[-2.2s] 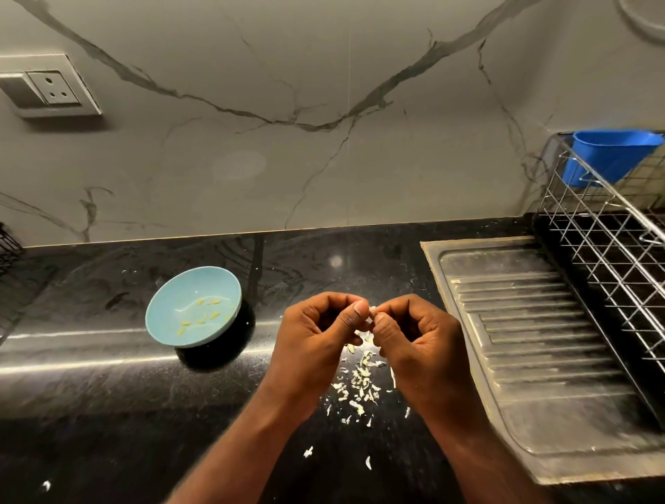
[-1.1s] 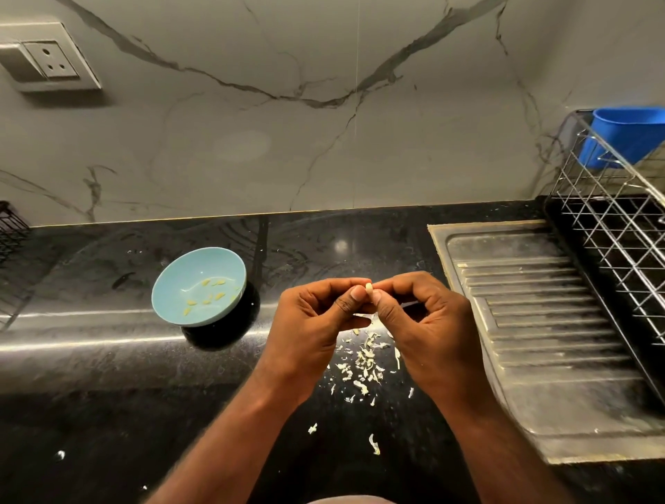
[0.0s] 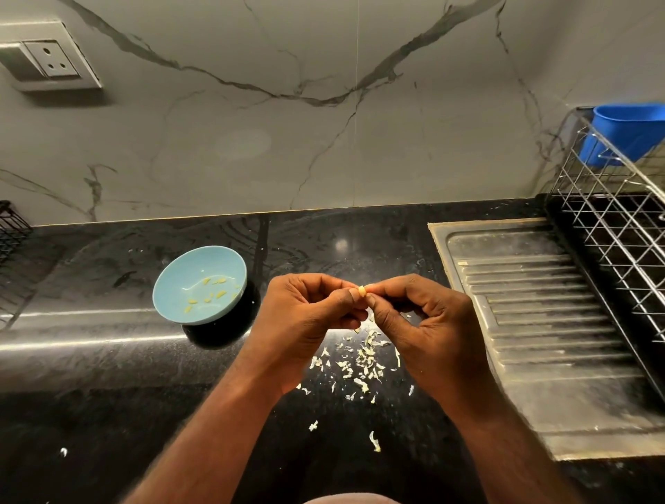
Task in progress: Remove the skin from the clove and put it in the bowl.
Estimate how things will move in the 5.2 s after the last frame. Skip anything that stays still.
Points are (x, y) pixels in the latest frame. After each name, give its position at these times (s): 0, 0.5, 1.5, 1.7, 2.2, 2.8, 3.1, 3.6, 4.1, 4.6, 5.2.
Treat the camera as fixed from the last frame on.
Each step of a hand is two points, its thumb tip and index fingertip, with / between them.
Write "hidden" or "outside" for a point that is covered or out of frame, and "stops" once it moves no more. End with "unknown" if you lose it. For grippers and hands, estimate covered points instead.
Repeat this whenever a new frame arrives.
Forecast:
small garlic clove: (362, 291) (359, 298) (357, 292) (362, 290) (370, 289) (366, 291) (371, 282) (372, 284) (371, 294) (376, 288) (372, 293)
left hand: (362, 294)/(366, 298) (361, 299)/(363, 308) (365, 294)/(360, 299) (366, 291)/(362, 295) (376, 295)/(371, 299) (368, 296)/(367, 304) (367, 297)/(367, 301) (371, 290)/(372, 293) (374, 293)/(368, 300) (380, 290)/(374, 298) (381, 296)/(378, 300)
right hand: (367, 296)/(364, 291) (369, 301)/(360, 296) (363, 296)/(360, 291) (365, 296)/(363, 290) (375, 291)/(367, 292) (372, 293)/(359, 297) (375, 286)/(363, 299) (378, 285)/(369, 282) (376, 285)/(370, 284) (387, 282)/(375, 278) (383, 288)/(371, 284)

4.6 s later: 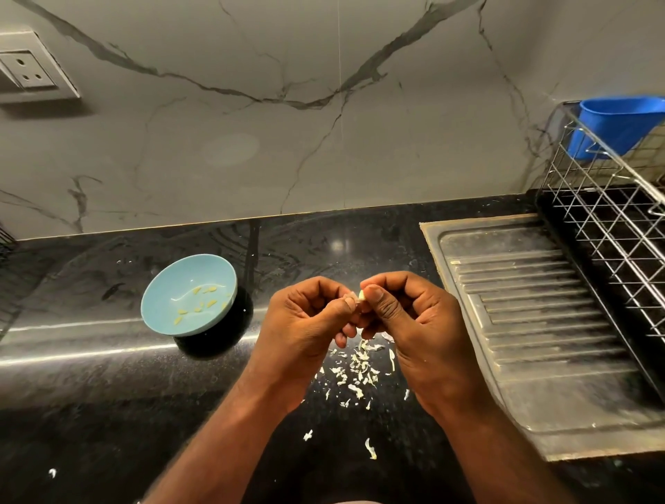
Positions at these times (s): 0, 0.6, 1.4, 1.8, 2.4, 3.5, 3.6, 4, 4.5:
small garlic clove: (362, 296) (358, 301) (375, 291) (371, 291) (354, 296) (359, 296) stops
left hand: (365, 299)/(359, 306) (367, 305)/(364, 308) (355, 303)/(339, 323) (354, 302)/(359, 276) (353, 307)/(355, 287) (355, 306)/(357, 287) (356, 304)/(358, 285) (364, 304)/(366, 290) (357, 296)/(363, 286)
right hand: (373, 290)/(361, 286) (368, 296)/(357, 292) (381, 297)/(375, 283) (375, 299)/(369, 290) (360, 303)/(350, 295) (359, 297)/(354, 300) (356, 295)/(354, 298) (357, 291)/(359, 302) (351, 291)/(361, 301)

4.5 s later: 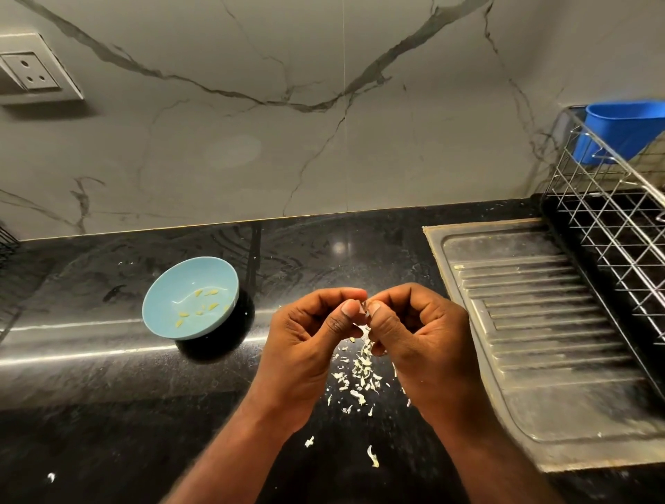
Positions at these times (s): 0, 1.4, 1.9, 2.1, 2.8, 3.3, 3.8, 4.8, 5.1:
small garlic clove: (365, 307) (362, 312) (366, 310) (362, 309) (364, 304) (353, 313) (347, 312) (346, 300) (267, 307)
left hand: (362, 303)/(368, 293) (365, 317)/(367, 309) (366, 316)/(368, 313) (360, 317)/(361, 312) (364, 317)/(365, 304) (353, 310)/(357, 309) (349, 310)/(352, 311) (311, 306)/(317, 323) (280, 335)/(286, 345)
right hand: (356, 299)/(365, 309) (362, 312)/(365, 312) (372, 312)/(366, 306) (371, 312)/(364, 304) (372, 306)/(371, 296) (359, 315)/(353, 304) (353, 319)/(348, 306) (348, 307)/(336, 301) (265, 312)/(271, 305)

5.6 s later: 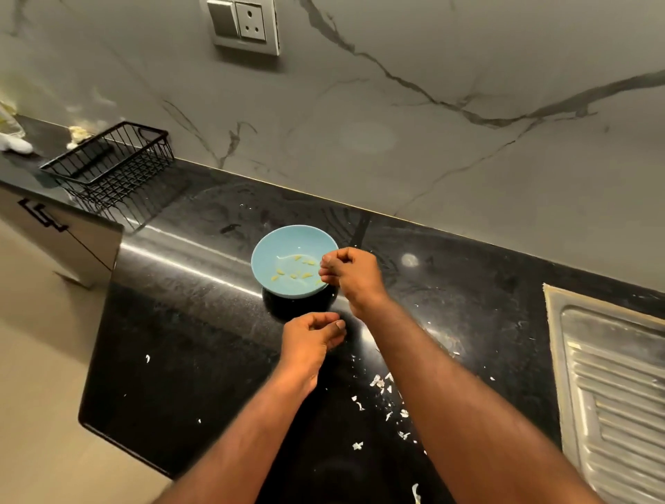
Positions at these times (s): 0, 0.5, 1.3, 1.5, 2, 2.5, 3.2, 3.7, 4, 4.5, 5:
small garlic clove: (322, 266) (299, 268) stops
small garlic clove: hidden hidden hidden (430, 360) (442, 362) (442, 375) (467, 363) (488, 356) (501, 349) (506, 354) (497, 356)
left hand: (342, 327)/(341, 318) (427, 390)/(423, 383) (382, 349)/(396, 346) (389, 346)/(394, 342) (414, 358)/(419, 356) (442, 378)/(444, 373) (465, 364)/(470, 358) (497, 367)/(490, 346) (497, 346)/(503, 336) (499, 349)/(508, 347) (498, 348)/(493, 337)
right hand: (326, 260)/(325, 263) (434, 390)/(437, 384) (459, 366)/(450, 359) (427, 360)/(435, 369) (443, 364)/(439, 371) (446, 376)/(444, 371) (473, 362)/(472, 347) (491, 358)/(489, 356) (505, 354)/(498, 350) (501, 351)/(504, 360) (499, 349)/(494, 361)

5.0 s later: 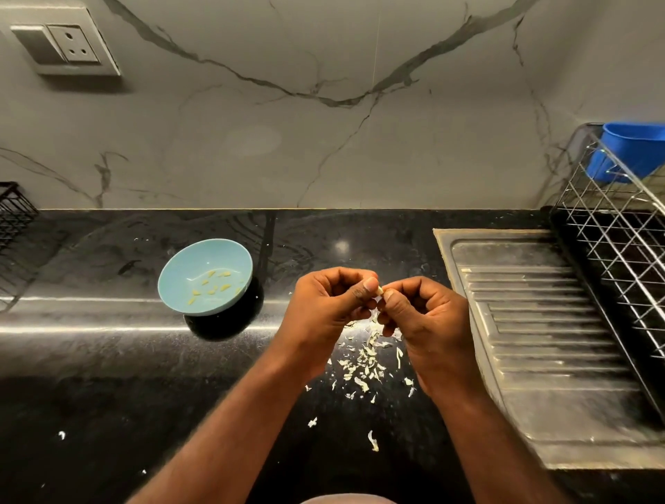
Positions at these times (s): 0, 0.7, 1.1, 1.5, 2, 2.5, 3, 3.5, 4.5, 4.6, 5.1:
small garlic clove: (379, 291) (368, 287) (364, 294) (369, 299) (375, 294) (375, 294) (373, 294) (367, 293) (380, 292) (379, 289) (374, 288)
left hand: (377, 283)/(377, 278) (359, 284)/(370, 285) (357, 287)/(364, 295) (365, 300)/(371, 299) (369, 296)/(375, 292) (373, 303)/(376, 291) (374, 303)/(376, 293) (369, 301)/(370, 291) (383, 304)/(383, 289) (380, 300)/(381, 286) (379, 295)/(374, 285)
right hand: (375, 284)/(380, 296) (396, 290)/(385, 306) (381, 305)/(376, 298) (368, 303)/(370, 298) (379, 298)/(376, 292) (378, 294)/(374, 298) (373, 295)/(373, 302) (373, 294)/(367, 294) (380, 291)/(376, 296) stops

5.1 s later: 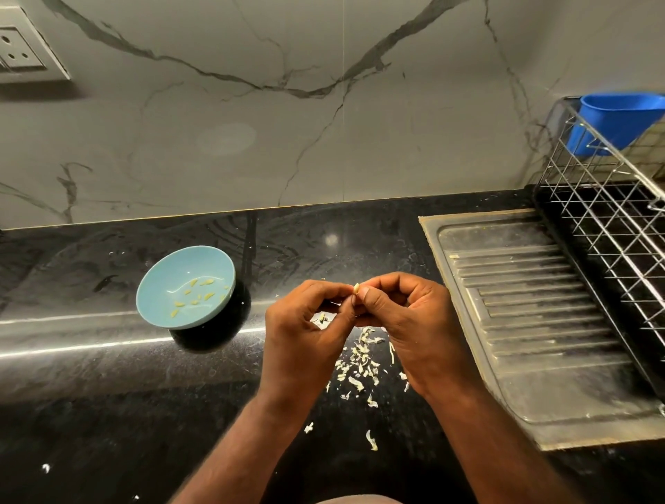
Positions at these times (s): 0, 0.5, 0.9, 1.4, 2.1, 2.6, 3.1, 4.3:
small garlic clove: (356, 289) (354, 291) (344, 286) (349, 290) (358, 293) (356, 296) (355, 294) (338, 288)
left hand: (362, 297)/(357, 286) (357, 298)/(356, 293) (343, 294)/(347, 288) (344, 295)/(348, 289) (359, 301)/(360, 293) (352, 300)/(358, 292) (350, 298)/(351, 284) (338, 292)/(344, 286)
right hand: (362, 288)/(358, 291) (356, 290)/(358, 297) (363, 296)/(366, 296) (369, 299)/(368, 297) (362, 292)/(358, 298) (359, 291)/(357, 299) (361, 291)/(356, 300) (362, 294)/(370, 309)

